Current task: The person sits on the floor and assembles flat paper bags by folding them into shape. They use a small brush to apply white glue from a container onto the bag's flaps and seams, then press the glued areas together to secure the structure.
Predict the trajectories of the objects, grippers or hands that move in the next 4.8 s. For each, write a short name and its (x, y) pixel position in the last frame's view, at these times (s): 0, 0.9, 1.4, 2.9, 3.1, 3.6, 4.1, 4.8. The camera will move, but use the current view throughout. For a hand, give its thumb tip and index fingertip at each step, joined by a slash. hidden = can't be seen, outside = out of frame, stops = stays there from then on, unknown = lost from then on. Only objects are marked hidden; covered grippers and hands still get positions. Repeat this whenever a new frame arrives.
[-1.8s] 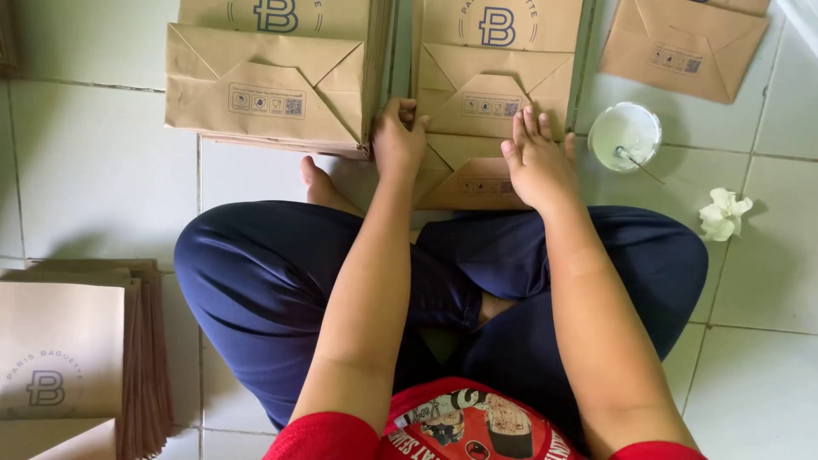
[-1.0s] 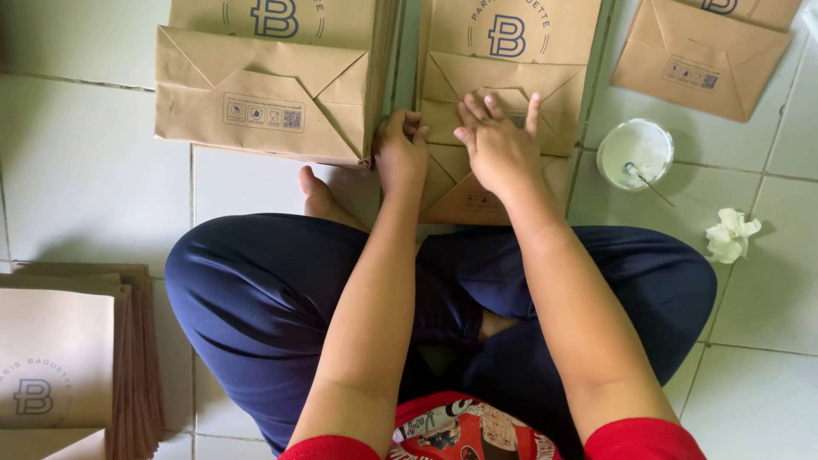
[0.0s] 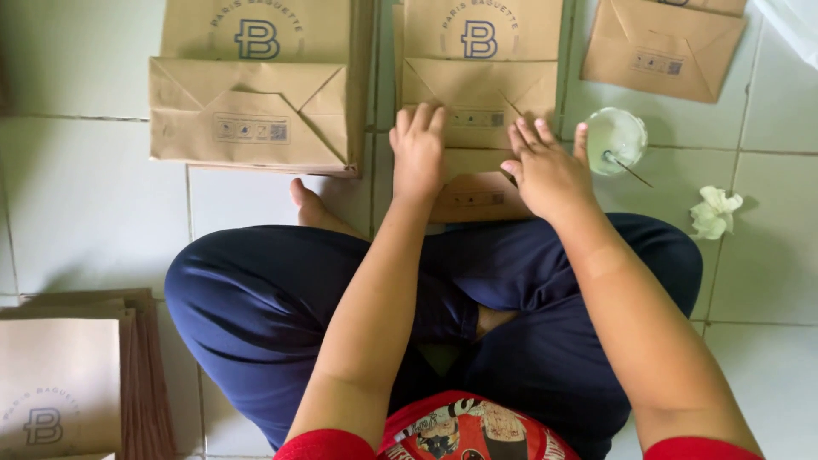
brown Paris Baguette paper bag: (479, 43) (477, 46) (477, 44) (477, 45) (485, 55) (486, 91) (501, 71) outside
left hand: (431, 143)/(443, 114) (479, 125)/(486, 102) (454, 128)/(455, 95) (397, 108)/(391, 96) (402, 99)/(401, 112) (410, 120)/(414, 126) (411, 91)/(416, 85) (90, 26)/(100, 3)
right hand: (505, 160)/(513, 128) (496, 167)/(521, 144) (477, 133)/(486, 107) (551, 109)/(563, 111) (569, 102)/(580, 112) (562, 114)/(566, 128) (580, 98)/(596, 68) (324, 38)/outside

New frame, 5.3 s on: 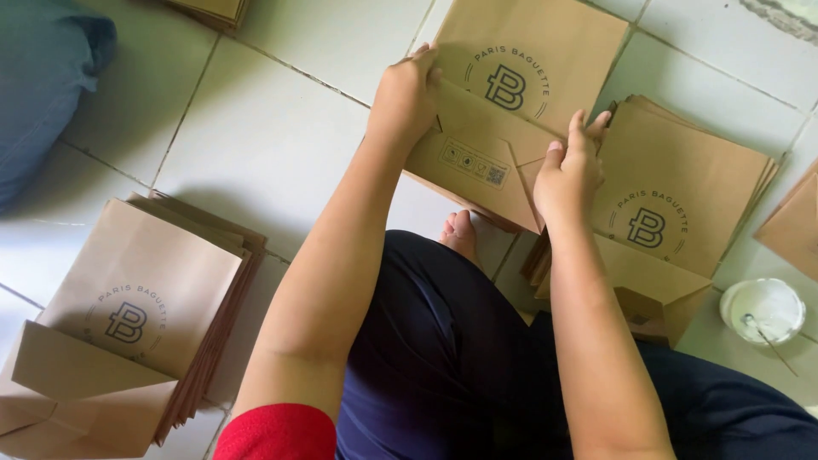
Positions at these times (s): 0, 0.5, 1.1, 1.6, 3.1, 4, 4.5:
brown Paris Baguette paper bag: (648, 225) (648, 225) (648, 225) (647, 230) (651, 208) (648, 205) (664, 205)
left hand: (432, 72)/(437, 51) (472, 109)/(470, 60) (476, 109)/(474, 65) (578, 323)/(578, 280) (638, 278)/(610, 263) (618, 283)/(602, 225) (634, 270)/(604, 214)
right hand: (560, 145)/(583, 109) (491, 143)/(520, 106) (582, 162)/(591, 126) (635, 341)/(657, 313) (681, 232)/(692, 209) (648, 235)/(668, 198) (651, 233)/(644, 207)

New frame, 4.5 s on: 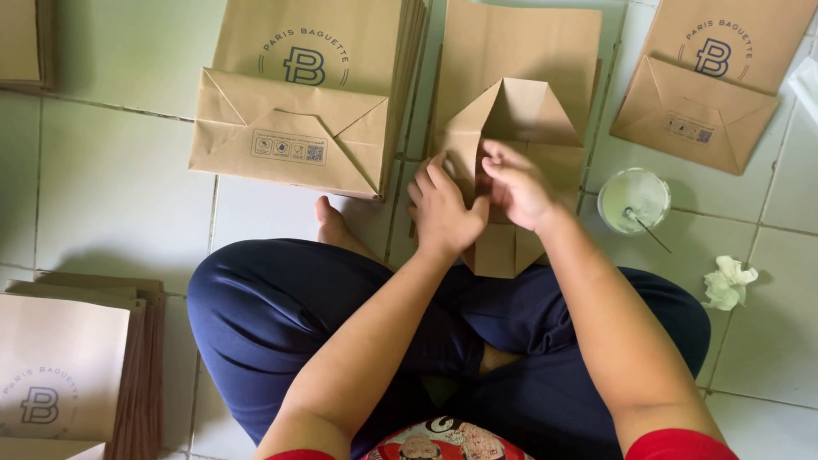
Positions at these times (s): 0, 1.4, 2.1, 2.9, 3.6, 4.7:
left hand: (478, 203)/(441, 159) (429, 170)/(427, 149) (442, 175)/(428, 148) (442, 180)/(429, 148) stops
right hand: (489, 163)/(483, 139) (509, 194)/(517, 158) (697, 222)/(703, 206) (476, 225)/(483, 137) stops

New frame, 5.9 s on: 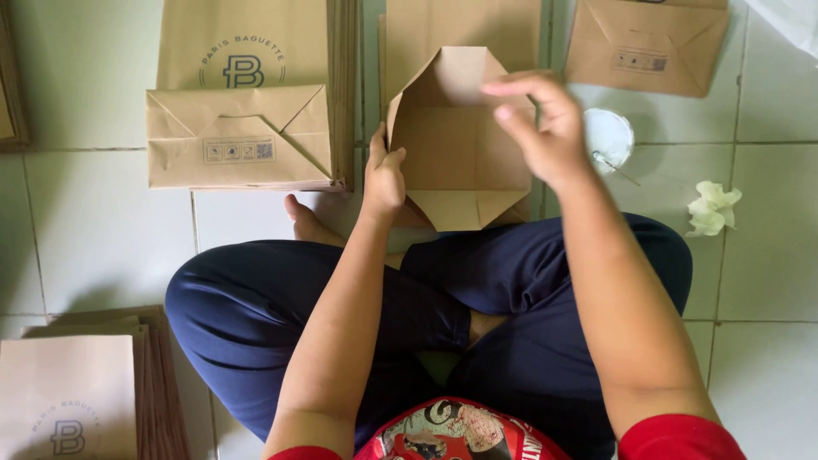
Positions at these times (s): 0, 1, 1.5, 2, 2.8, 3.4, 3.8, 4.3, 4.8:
small glue brush: (617, 170) (634, 152) (635, 145) (618, 143) (621, 146) (609, 156) (611, 163) (616, 158) (624, 160)
left hand: (397, 151)/(381, 125) (405, 157)/(394, 127) (396, 158)/(388, 129) (400, 157)/(393, 128) (396, 156)/(388, 125) (395, 158)/(387, 124) (402, 160)/(398, 126) (400, 159)/(396, 127) (396, 160)/(389, 127)
right hand: (499, 105)/(493, 92) (654, 152)/(653, 151) (664, 142)/(658, 146) (637, 141)/(632, 143) (648, 132)/(637, 151) (620, 147)/(614, 154) (633, 154)/(625, 158) (647, 147)/(636, 158) (646, 151)/(636, 162)

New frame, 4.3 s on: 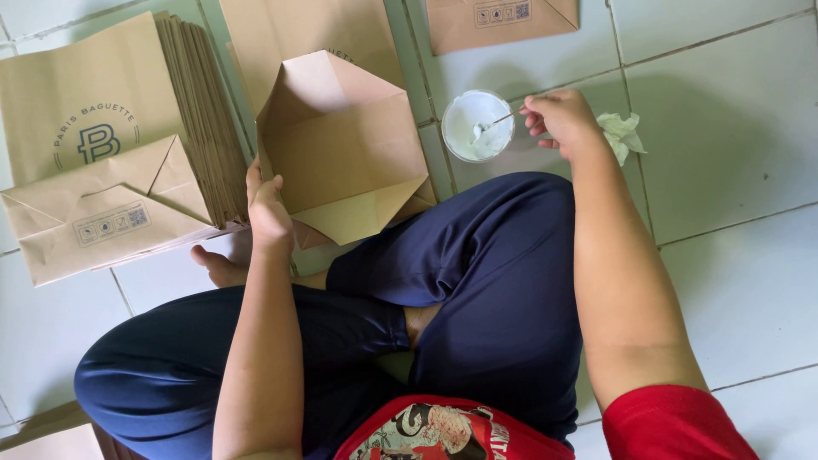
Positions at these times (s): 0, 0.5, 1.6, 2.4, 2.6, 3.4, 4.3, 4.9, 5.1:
brown Paris Baguette paper bag: (329, 98) (329, 100) (324, 96) (270, 104) (269, 104) (273, 106) (278, 107) (282, 106) (286, 105)
small glue brush: (501, 119) (514, 118) (262, 145) (266, 143) (272, 145) (283, 153) (298, 161) (304, 157) (299, 153)
left hand: (281, 182)/(268, 151) (279, 184)/(264, 153) (296, 182)/(273, 148) (252, 188)/(241, 155) (252, 188)/(240, 155) (256, 188)/(242, 154) (258, 188)/(245, 154) stops
right hand: (529, 99)/(524, 112) (533, 102)/(528, 115) (263, 136)/(269, 140) (268, 141)/(275, 141) (271, 140)/(281, 140) (282, 146)/(293, 144) (293, 145)/(305, 142) (298, 138)/(307, 142) (298, 127)/(304, 138)

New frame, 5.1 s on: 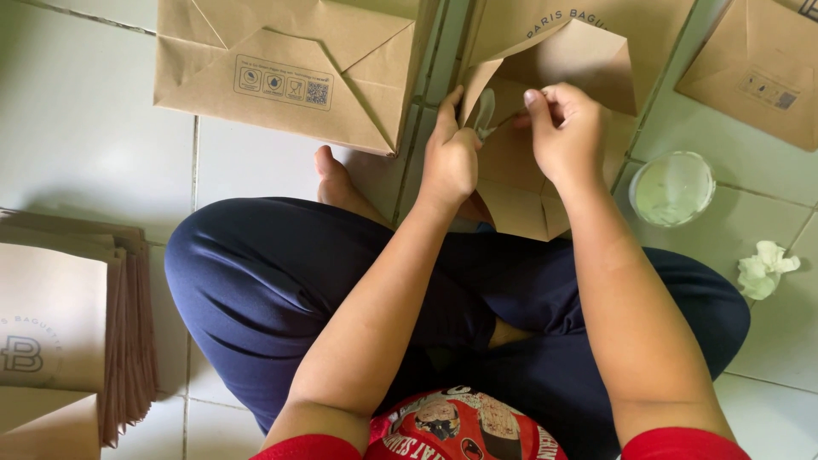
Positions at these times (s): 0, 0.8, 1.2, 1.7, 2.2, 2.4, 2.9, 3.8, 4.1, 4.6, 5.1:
small glue brush: (507, 120) (525, 88) (512, 106) (503, 126) (509, 114) (504, 126) (558, 113) (726, 201) (707, 198) (719, 202) (710, 193)
left hand: (469, 141)/(458, 88) (470, 141)/(460, 88) (469, 141)/(459, 88) (472, 139)/(460, 86) (472, 141)/(460, 87) (472, 140)/(459, 86) (472, 141)/(460, 85) (458, 117)/(446, 87) stops
right hand: (531, 94)/(526, 107) (560, 76)/(550, 79) (543, 88)/(534, 99) (518, 105)/(514, 126) (534, 93)/(528, 109) (520, 104)/(517, 125) (599, 87)/(588, 99) (736, 202)/(728, 195) (716, 197)/(704, 190) (758, 194)/(739, 201) (730, 189)/(717, 190)

